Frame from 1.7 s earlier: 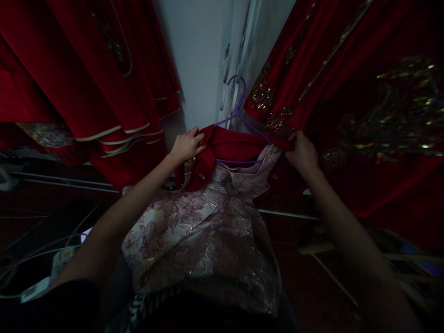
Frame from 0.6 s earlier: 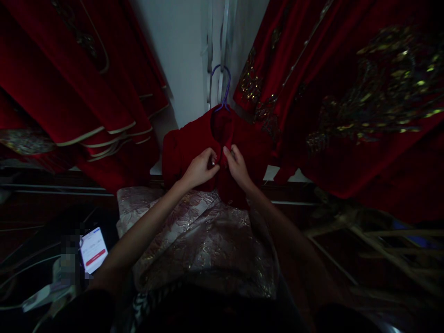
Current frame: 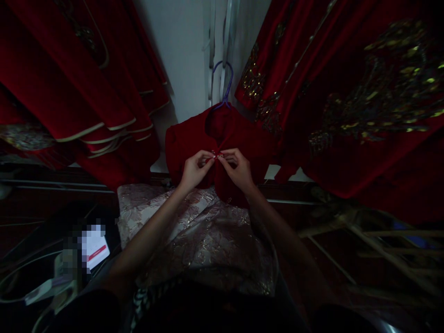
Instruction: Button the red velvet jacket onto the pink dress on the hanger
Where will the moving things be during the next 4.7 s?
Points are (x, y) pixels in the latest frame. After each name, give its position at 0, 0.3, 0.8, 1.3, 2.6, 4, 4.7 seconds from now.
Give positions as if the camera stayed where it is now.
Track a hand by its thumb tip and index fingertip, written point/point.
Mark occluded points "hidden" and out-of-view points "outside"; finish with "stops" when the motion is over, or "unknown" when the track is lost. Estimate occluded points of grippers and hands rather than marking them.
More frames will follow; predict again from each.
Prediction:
left hand: (214, 160)/(213, 158) (217, 164)/(216, 161) (217, 163)/(218, 162) (218, 158)/(222, 161) (205, 178)/(203, 182) (201, 165)/(199, 160) (195, 165)/(197, 163)
right hand: (221, 159)/(222, 154) (222, 158)/(218, 155) (221, 159)/(219, 151) (220, 169)/(230, 155) (209, 183)/(210, 177) (204, 161)/(204, 160) (204, 162)/(203, 160)

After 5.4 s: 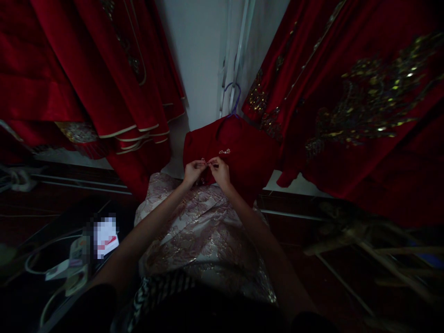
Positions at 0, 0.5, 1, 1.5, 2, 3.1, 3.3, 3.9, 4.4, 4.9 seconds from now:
left hand: (207, 166)/(205, 163) (205, 166)/(205, 163) (205, 166)/(206, 164) (208, 182)/(205, 177) (210, 182)/(204, 179) (224, 196)/(217, 190) (217, 195)/(214, 188) (224, 200)/(215, 189) (224, 190)/(220, 187) (223, 188)/(220, 186)
right hand: (211, 164)/(209, 163) (210, 163)/(209, 163) (210, 163)/(209, 163) (218, 179)/(217, 175) (228, 186)/(227, 181) (227, 195)/(228, 192) (223, 193)/(222, 191) (221, 196)/(220, 194) (224, 188)/(224, 187) (227, 184)/(227, 184)

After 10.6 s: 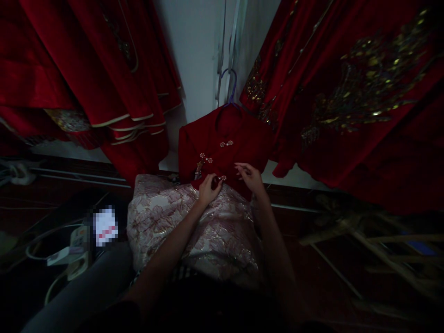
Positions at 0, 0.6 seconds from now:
right hand: (239, 168)/(235, 164) (225, 180)/(223, 177)

